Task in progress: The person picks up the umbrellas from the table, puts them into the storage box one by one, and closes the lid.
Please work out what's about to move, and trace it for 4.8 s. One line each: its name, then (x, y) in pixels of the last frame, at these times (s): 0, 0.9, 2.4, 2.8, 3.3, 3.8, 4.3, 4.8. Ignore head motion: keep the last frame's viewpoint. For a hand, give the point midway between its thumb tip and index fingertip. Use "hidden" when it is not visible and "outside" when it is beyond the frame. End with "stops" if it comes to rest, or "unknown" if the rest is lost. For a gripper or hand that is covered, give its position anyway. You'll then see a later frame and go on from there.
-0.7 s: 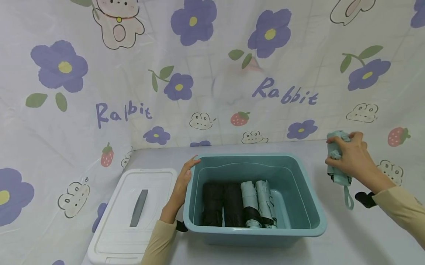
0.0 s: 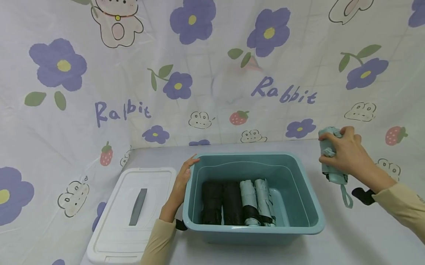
light blue folded umbrella: (333, 155) (319, 158) (282, 184) (281, 186) (279, 188) (280, 194) (280, 201) (280, 203)
right hand: (314, 145) (297, 150) (265, 172) (264, 176) (264, 178) (263, 182) (265, 185) (265, 187)

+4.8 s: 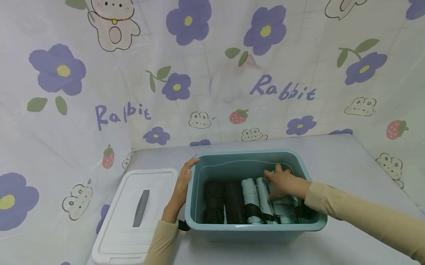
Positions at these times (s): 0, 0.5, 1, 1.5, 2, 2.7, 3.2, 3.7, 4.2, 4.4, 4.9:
white lid with gray handle: (141, 209) (141, 209) (141, 209) (141, 209) (141, 209) (142, 209) (141, 209) (135, 205) (130, 197) (131, 193) (133, 187)
left hand: (200, 163) (200, 163) (199, 163) (184, 171) (166, 189) (154, 197) (152, 197) (146, 192) (143, 184) (143, 180) (145, 176)
right hand: (266, 185) (267, 186) (268, 188) (264, 181) (277, 164) (285, 159) (287, 158) stops

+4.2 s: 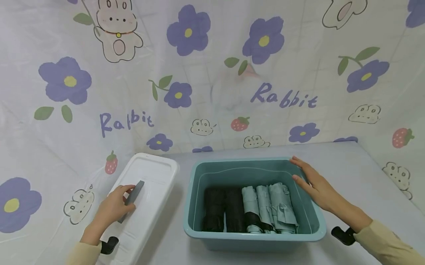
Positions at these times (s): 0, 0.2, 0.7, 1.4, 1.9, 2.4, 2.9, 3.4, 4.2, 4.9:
white lid with gray handle: (131, 202) (131, 198) (133, 193) (149, 196) (161, 197) (170, 195) (181, 192) (194, 189) (217, 187) (236, 187)
left hand: (144, 189) (144, 186) (146, 182) (162, 188) (174, 189) (182, 188) (192, 185) (205, 183) (224, 182) (240, 182)

